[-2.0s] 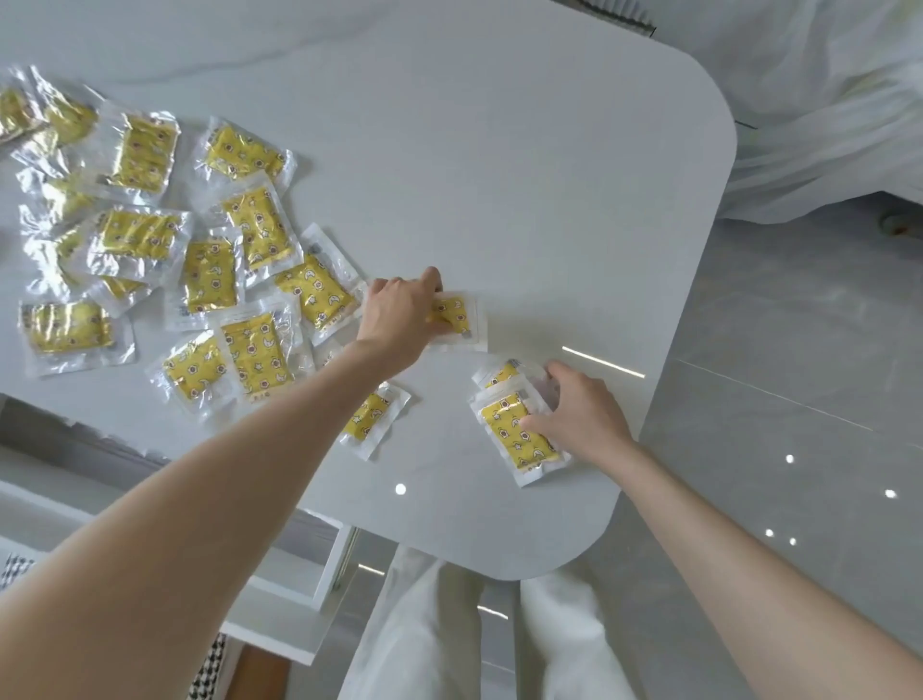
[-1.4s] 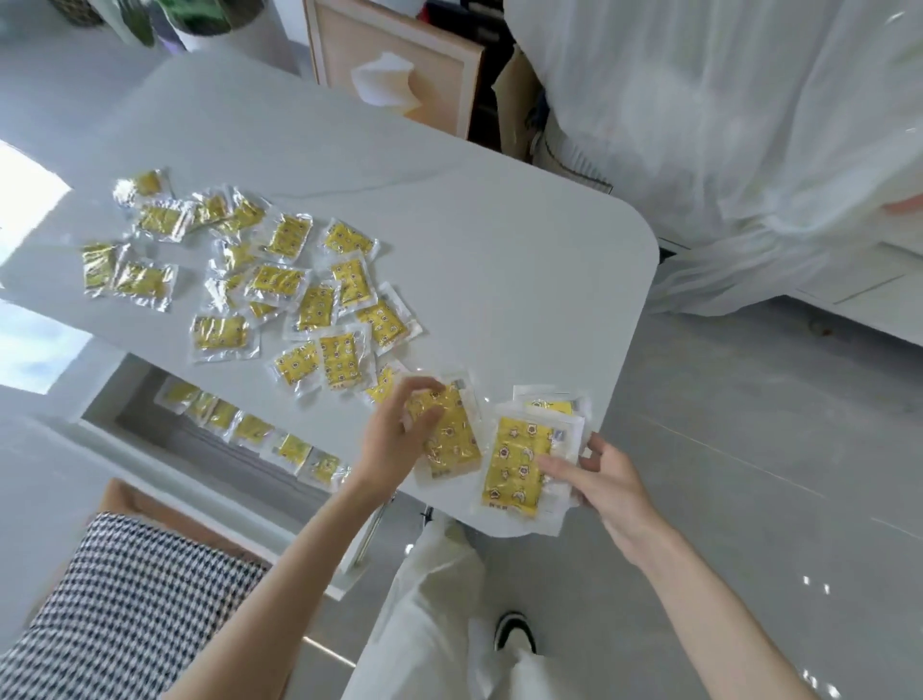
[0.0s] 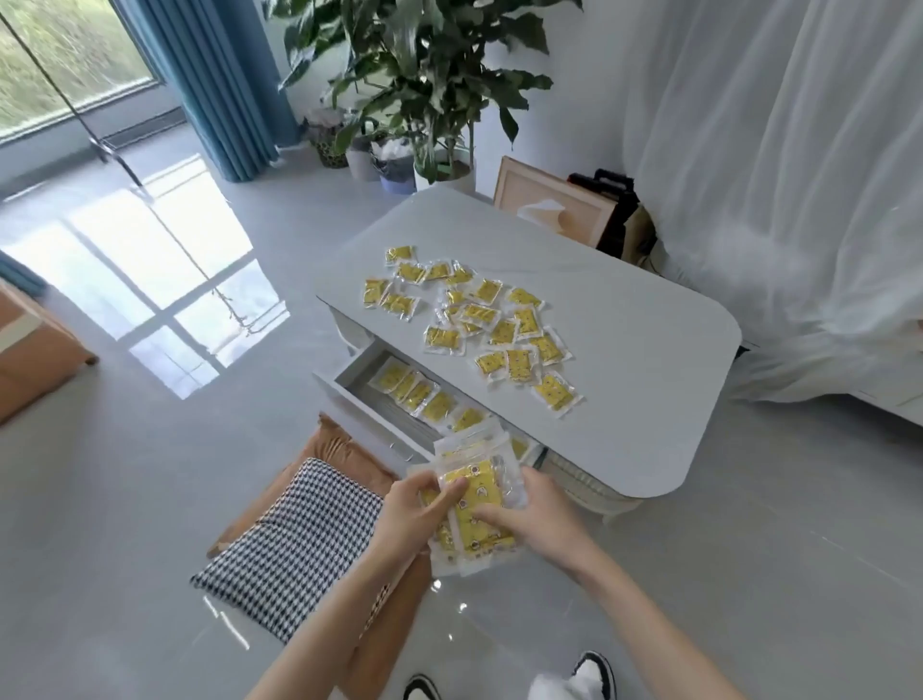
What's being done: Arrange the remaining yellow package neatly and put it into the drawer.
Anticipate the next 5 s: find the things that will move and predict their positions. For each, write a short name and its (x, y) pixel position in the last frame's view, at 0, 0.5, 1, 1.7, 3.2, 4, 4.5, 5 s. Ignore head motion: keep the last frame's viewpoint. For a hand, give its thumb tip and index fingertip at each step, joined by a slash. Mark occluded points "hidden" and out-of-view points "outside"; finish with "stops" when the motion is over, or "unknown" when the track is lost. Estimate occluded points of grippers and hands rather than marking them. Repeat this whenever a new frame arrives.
small stack of yellow packets: (479, 505) (446, 427) (458, 350) (413, 384) (403, 384) (422, 392) (438, 403) (432, 399)
yellow packet in clear wrapper: (441, 522) (404, 434) (419, 337) (360, 342) (375, 370) (359, 378) (364, 377) (370, 377)
left hand: (464, 479)/(464, 492) (434, 391)/(421, 424) (427, 313)/(430, 334) (365, 335)/(367, 339) (382, 368)/(399, 357) (368, 373)/(384, 367) (371, 385)/(397, 370) (387, 382)/(399, 368)
right hand: (474, 509)/(480, 480) (449, 401)/(457, 406) (470, 328)/(471, 345) (413, 358)/(427, 380) (402, 377)/(405, 380) (418, 393)/(427, 394) (435, 400)/(442, 401) (440, 392)/(444, 397)

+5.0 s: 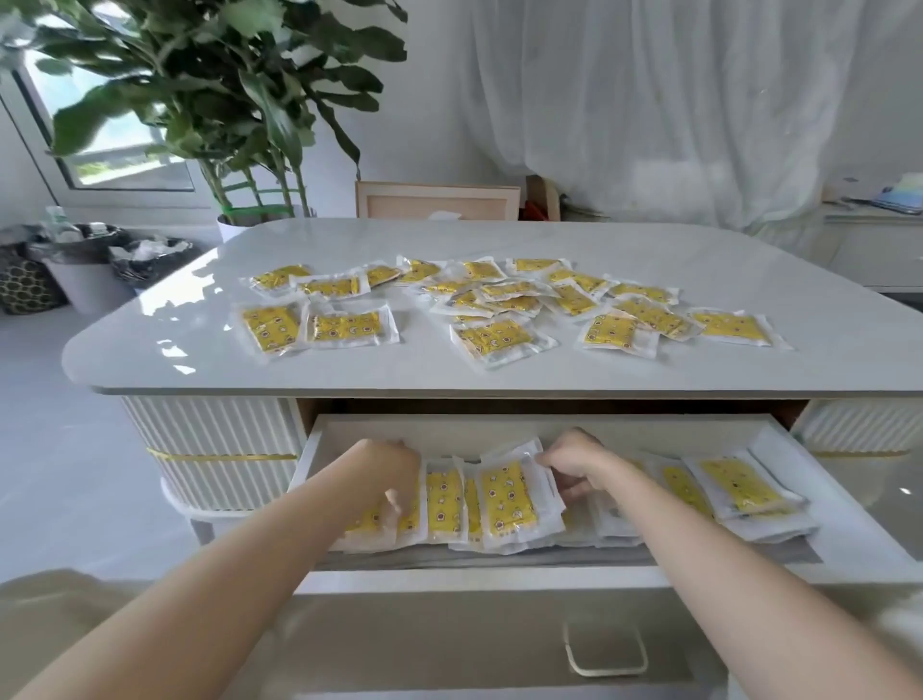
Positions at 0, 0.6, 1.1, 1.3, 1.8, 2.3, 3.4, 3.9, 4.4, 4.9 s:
small stack of yellow packets: (508, 498) (573, 489) stops
yellow packet in clear wrapper: (346, 326) (346, 326) (346, 326) (346, 326) (352, 328) (420, 362) (474, 337) (453, 331) (510, 372) (396, 482)
yellow packet in clear wrapper: (495, 338) (495, 338) (495, 338) (495, 338) (490, 333) (493, 345) (520, 253) (588, 250) (523, 284) (488, 412)
left hand: (406, 512)/(405, 473) (490, 554)/(523, 483) (509, 477)/(509, 446) (476, 392)/(477, 383) (342, 331)/(326, 316) (411, 367)/(390, 355) (486, 291)/(437, 241) (453, 335)/(451, 329) (503, 357)/(503, 353) (391, 486)/(382, 474)
right hand: (532, 460)/(542, 470) (618, 466)/(614, 464) (570, 471)/(552, 455) (539, 405)/(525, 405) (446, 361)/(454, 326) (465, 359)/(481, 350) (511, 264)/(517, 272) (575, 259)/(584, 260) (522, 302)/(526, 286) (491, 422)/(496, 395)

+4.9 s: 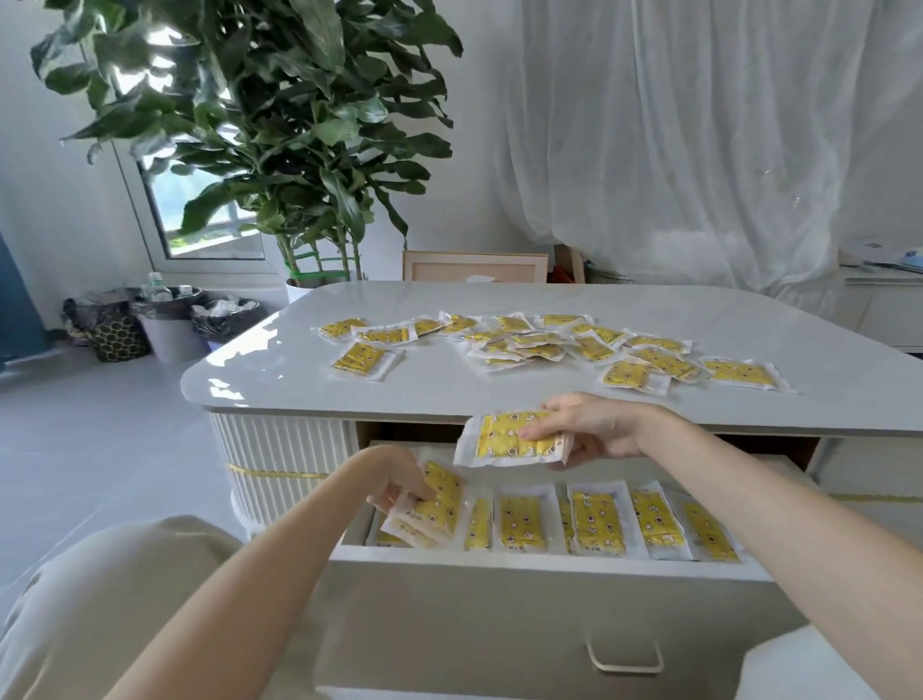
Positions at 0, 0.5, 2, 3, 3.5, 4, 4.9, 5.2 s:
yellow packet in clear wrapper: (436, 498) (442, 505) (447, 525) hidden hidden hidden hidden hidden
yellow packet in clear wrapper: (516, 434) (558, 494) (565, 520) stops
yellow packet in clear wrapper: (629, 374) (629, 374) (629, 374) (629, 374) (613, 372) (603, 374) (569, 331) (570, 338)
yellow packet in clear wrapper: (665, 362) (665, 362) (665, 362) (665, 362) (633, 335) (629, 375) (580, 333) (582, 343)
left hand: (432, 500)/(423, 492) (436, 509)/(429, 509) (479, 525)/(486, 483) (596, 354)/(586, 324) (625, 382)/(599, 361) (595, 354)/(593, 367) (591, 351)/(573, 334) (588, 354)/(566, 329)
right hand: (518, 438)/(523, 420) (563, 512)/(567, 510) (550, 534)/(541, 491) (641, 360)/(635, 348) (645, 344)/(654, 354) (640, 364)/(661, 366) (604, 332)/(601, 325) (626, 335)/(602, 330)

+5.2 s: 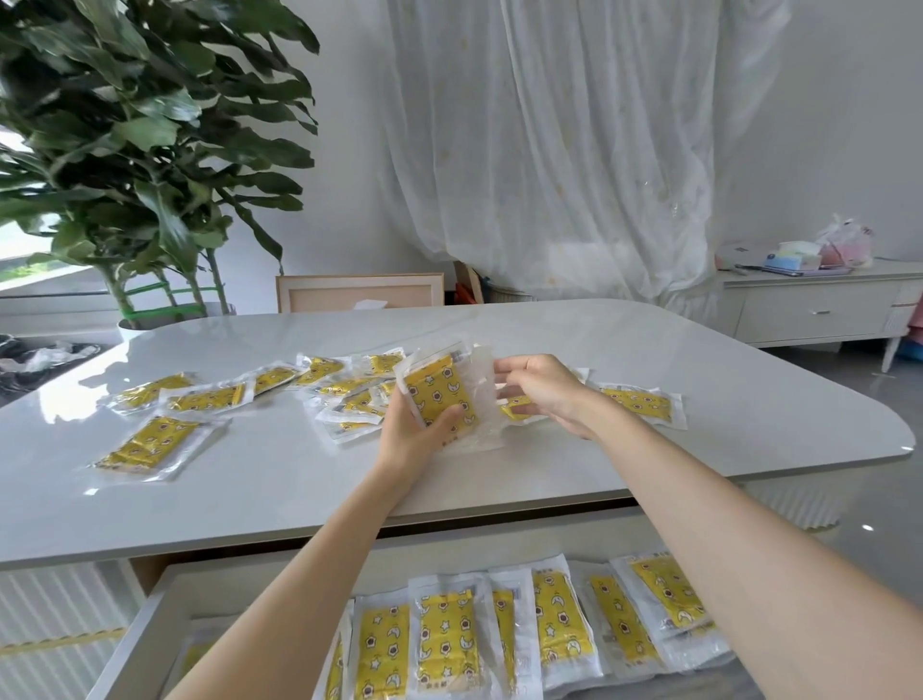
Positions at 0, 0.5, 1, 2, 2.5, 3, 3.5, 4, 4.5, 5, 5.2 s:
yellow packet in clear wrapper: (438, 390) (436, 396) (433, 407) (265, 658) (236, 658) outside (199, 694) (191, 681) stops
yellow packet in clear wrapper: (456, 393) (449, 413) (443, 420) (265, 681) (240, 678) hidden hidden hidden hidden hidden hidden
yellow packet in clear wrapper: (518, 410) (503, 413) (517, 433) (454, 668) (375, 622) (386, 613) (386, 630) (376, 645) stops
left hand: (462, 408)/(436, 376) (458, 410)/(440, 391) (455, 423)/(440, 402) (265, 677)/(297, 628) (246, 671)/(217, 629) (245, 699)/(312, 598) outside/(294, 604) outside/(330, 643) (305, 690)/(324, 619) (201, 502)/(213, 454) (173, 474)/(163, 433)
right hand: (507, 379)/(480, 374) (504, 406)/(496, 406) (501, 451)/(531, 420) (467, 676)/(478, 646) (397, 634)/(403, 629) (430, 605)/(418, 609) (426, 634)/(419, 612) (414, 658)/(413, 677) (383, 629)/(371, 596) (343, 460)/(337, 452) (331, 459)/(328, 424)

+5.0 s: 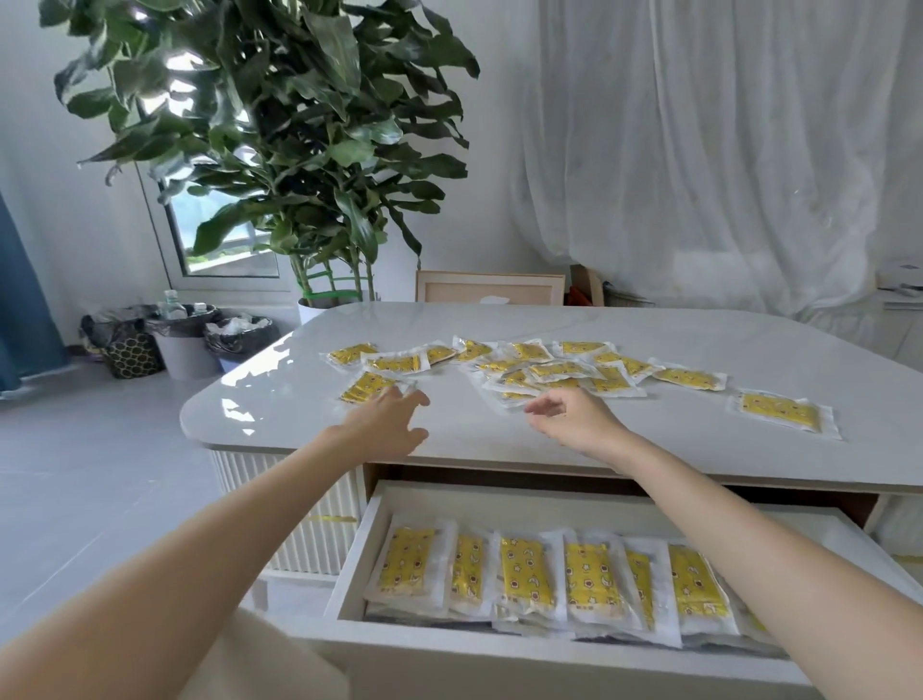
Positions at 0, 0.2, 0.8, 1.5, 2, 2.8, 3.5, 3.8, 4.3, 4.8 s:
yellow packet in clear wrapper: (366, 388) (374, 390) (387, 395) (428, 428) (415, 389) (452, 406) (424, 394) stops
bunch of yellow packets: (516, 393) (516, 393) (514, 388) (534, 395) (538, 394) (510, 362) (542, 400) (542, 398) (551, 408) (575, 402)
left hand: (426, 429)/(426, 399) (394, 410)/(382, 381) (412, 402)/(395, 385) (434, 428)/(429, 397) (411, 374)/(407, 369) (451, 378)/(459, 387) (428, 386)/(426, 381) (431, 379)/(429, 375) stops
right hand: (529, 414)/(521, 409) (508, 416)/(502, 389) (482, 403)/(492, 383) (535, 421)/(537, 422) (524, 405)/(534, 401) (522, 366)/(525, 380) (511, 410)/(520, 393) (487, 410)/(519, 417) (533, 415)/(588, 385) (578, 401)/(597, 395)

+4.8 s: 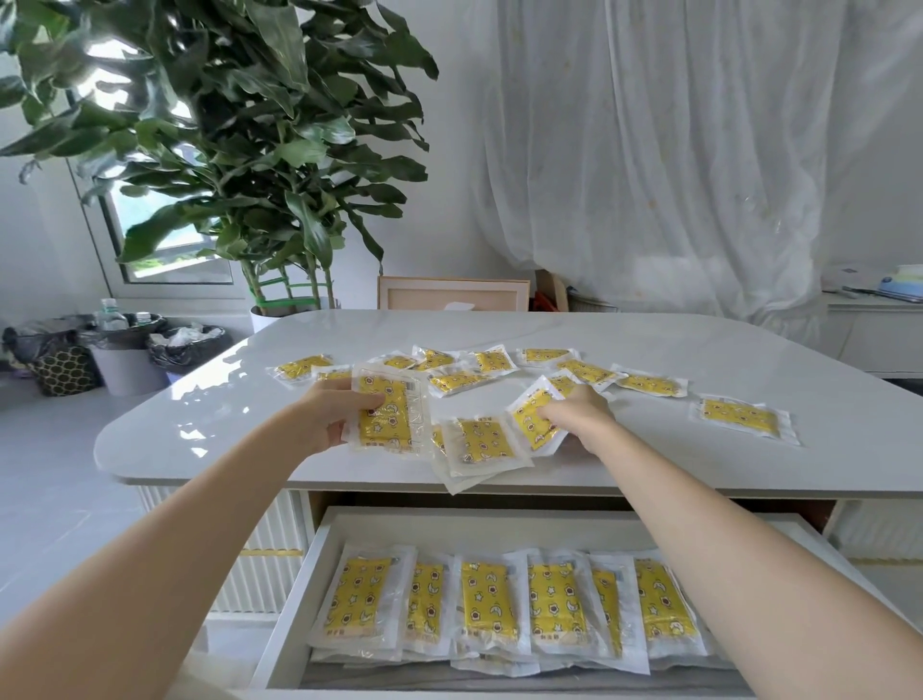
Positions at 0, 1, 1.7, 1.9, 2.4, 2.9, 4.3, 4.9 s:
yellow packet in clear wrapper: (384, 413) (387, 412) (510, 522) (533, 568) (560, 574) (547, 570) (431, 586) (449, 601)
bunch of yellow packets: (538, 416) (479, 424) (612, 571) (646, 599) (726, 568) (733, 597) (626, 582) (623, 601)
left hand: (385, 405)/(386, 396) (388, 402)/(387, 389) (529, 505)/(514, 476) (547, 557)/(539, 550) (570, 555)/(546, 539) (550, 546)/(534, 538) (420, 578)/(434, 538) (448, 664)/(495, 578)
right hand: (541, 415)/(561, 407) (479, 410)/(500, 409) (581, 550)/(585, 561) (637, 585)/(645, 594) (749, 557)/(752, 545) (717, 613)/(688, 552) (673, 582)/(674, 554) (633, 666)/(584, 564)

